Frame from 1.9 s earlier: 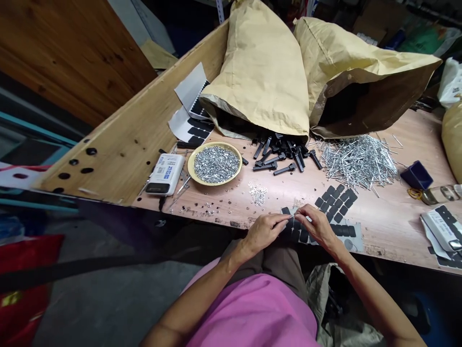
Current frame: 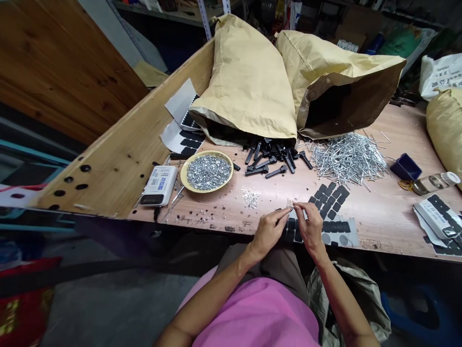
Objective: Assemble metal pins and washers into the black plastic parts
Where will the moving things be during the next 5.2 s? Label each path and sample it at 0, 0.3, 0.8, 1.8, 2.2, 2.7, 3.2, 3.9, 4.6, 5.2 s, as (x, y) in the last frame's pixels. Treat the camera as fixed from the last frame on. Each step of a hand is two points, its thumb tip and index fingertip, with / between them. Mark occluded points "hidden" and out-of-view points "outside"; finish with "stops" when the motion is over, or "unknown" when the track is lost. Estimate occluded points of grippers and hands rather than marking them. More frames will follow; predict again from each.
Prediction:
thin metal pin: (292, 208) (294, 210) (294, 214) (296, 208) (300, 208) (301, 210) (300, 211) (305, 220) (306, 222) (309, 215)
left hand: (289, 215)/(295, 208) (289, 215)/(295, 210) (294, 217)/(299, 216) (293, 212)/(299, 206) (296, 214)/(301, 208) (298, 214)/(302, 208) (295, 217)/(304, 212) (301, 223)/(307, 223) (302, 224)/(309, 223) (301, 219)/(307, 216)
right hand: (295, 207)/(290, 207) (296, 207)/(292, 210) (299, 207)/(294, 210) (301, 203)/(295, 204) (303, 206)/(297, 206) (305, 207)/(299, 206) (303, 211)/(298, 210) (314, 223)/(303, 222) (316, 225)/(305, 222) (314, 217)/(310, 222)

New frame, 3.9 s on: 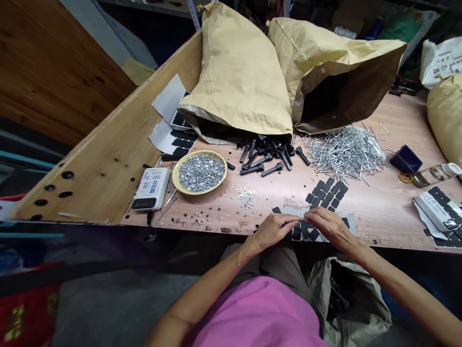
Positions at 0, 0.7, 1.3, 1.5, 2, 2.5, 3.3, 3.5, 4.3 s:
thin metal pin: (302, 219) (303, 220) (306, 213) (305, 211) (305, 208) (308, 208) hidden hidden hidden
left hand: (298, 222)/(305, 221) (299, 223)/(306, 222) (298, 218)/(304, 215) (293, 215)/(303, 212) (300, 211)/(307, 210) (302, 204)/(306, 203) (278, 218)/(280, 210) (273, 223)/(279, 217) (270, 220)/(273, 214)
right hand: (311, 222)/(300, 221) (313, 224)/(302, 221) (311, 216)/(308, 220) (308, 209)/(307, 221) (311, 208)/(303, 204) (315, 201)/(313, 210) (339, 192)/(335, 196) (333, 200)/(328, 203) (329, 198)/(327, 204)

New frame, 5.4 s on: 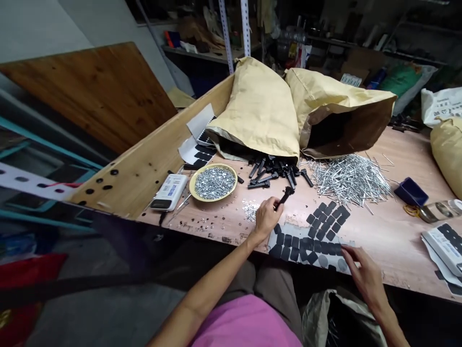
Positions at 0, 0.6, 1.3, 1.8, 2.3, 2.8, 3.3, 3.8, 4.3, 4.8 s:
bunch of black plastic parts: (284, 197) (236, 194) (245, 197) (253, 196) (260, 192) (271, 197) (277, 204) (276, 209) (279, 213) (289, 224)
thin metal pin: hidden hidden hidden hidden hidden hidden hidden (310, 207) (318, 208) (330, 209)
left hand: (281, 204)/(280, 204) (244, 189)/(246, 201) (255, 194)/(253, 199) (264, 192)/(266, 190) (273, 191)/(274, 194) (287, 206)/(284, 204) (292, 214)/(290, 208) (291, 220)/(288, 213) (292, 226)/(290, 218) (296, 234)/(294, 223)
right hand: (340, 251)/(337, 249) (260, 184)/(255, 186) (267, 172)/(267, 176) (275, 183)/(274, 185) (283, 191)/(288, 185) (312, 194)/(310, 197) (324, 200)/(324, 200) (315, 209)/(311, 208) (315, 239)/(311, 240) (324, 215)/(327, 205)

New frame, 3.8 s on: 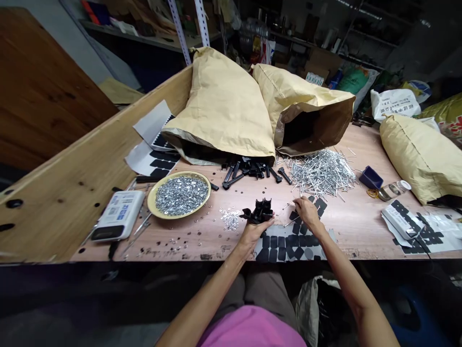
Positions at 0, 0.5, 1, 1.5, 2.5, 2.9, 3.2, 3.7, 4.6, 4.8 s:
bunch of black plastic parts: (258, 212) (262, 216) (274, 224) (274, 225) (276, 216) (276, 215) (281, 216) (278, 209) (276, 201) (268, 197)
thin metal pin: (292, 203) (299, 204) (311, 205) (293, 212) hidden hidden hidden hidden hidden hidden
left hand: (275, 221)/(271, 214) (277, 226)/(273, 218) (282, 233)/(278, 222) (283, 233)/(280, 222) (288, 227)/(283, 215) (285, 225)/(282, 215) (288, 226)/(287, 214) (288, 219)/(285, 209) (289, 211)/(285, 205) (287, 205)/(283, 201)
right hand: (296, 205)/(293, 204) (300, 233)/(296, 235) (306, 211)/(308, 201) (303, 212)/(306, 209) (295, 213)/(292, 216) (307, 194)/(312, 188) (299, 199)/(302, 195) (305, 194)/(302, 196) (300, 195)/(293, 186) (304, 190)/(304, 193)

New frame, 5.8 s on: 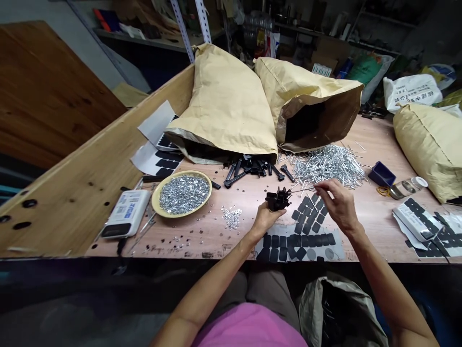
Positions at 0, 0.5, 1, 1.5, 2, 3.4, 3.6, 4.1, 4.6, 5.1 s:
bunch of black plastic parts: (278, 200) (285, 201) (268, 195) (283, 202) (285, 199) (300, 193) (295, 189) (277, 192) (267, 192) (271, 196)
left hand: (286, 211)/(283, 205) (293, 212)/(290, 207) (283, 203)/(281, 199) (287, 214)/(287, 208) (288, 211)/(288, 205) (286, 188)/(289, 177) (282, 190)/(283, 179) (280, 192)/(272, 201) (261, 178)/(271, 187) (238, 206)/(239, 208)
right hand: (318, 187)/(312, 187) (301, 189)/(297, 181) (313, 193)/(311, 197) (299, 190)/(303, 181) (293, 193)/(291, 183) (289, 196)/(303, 186) (288, 192)/(296, 185) (274, 193)/(280, 192) (267, 208)/(260, 206) (288, 202)/(286, 189)

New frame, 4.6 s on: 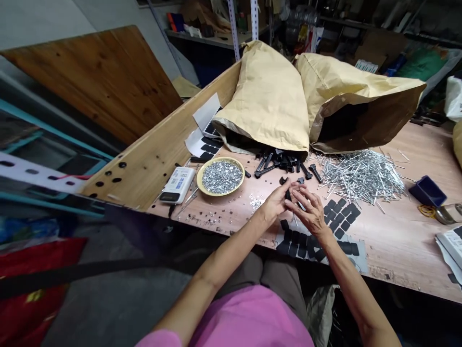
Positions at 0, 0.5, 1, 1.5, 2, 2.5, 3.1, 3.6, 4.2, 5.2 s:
black plastic part with metal pin: hidden (323, 201) (266, 220) (240, 236) (259, 203) (268, 212) (277, 231) (279, 238) (281, 233) (315, 249)
left hand: (292, 176)/(301, 186) (265, 199)/(266, 201) (263, 204)/(267, 205) (253, 198)/(252, 204) (264, 200)/(270, 200) (274, 211)/(280, 208) (281, 238)/(290, 233) (282, 245)/(289, 244) (282, 241)/(288, 241) (320, 235)/(318, 231)
right hand: (293, 205)/(287, 202) (318, 203)/(316, 190) (263, 208)/(263, 208) (262, 195)/(260, 198) (265, 195)/(269, 190) (277, 212)/(270, 208) (283, 233)/(281, 230) (286, 242)/(281, 238) (288, 238)/(282, 235) (313, 246)/(305, 242)

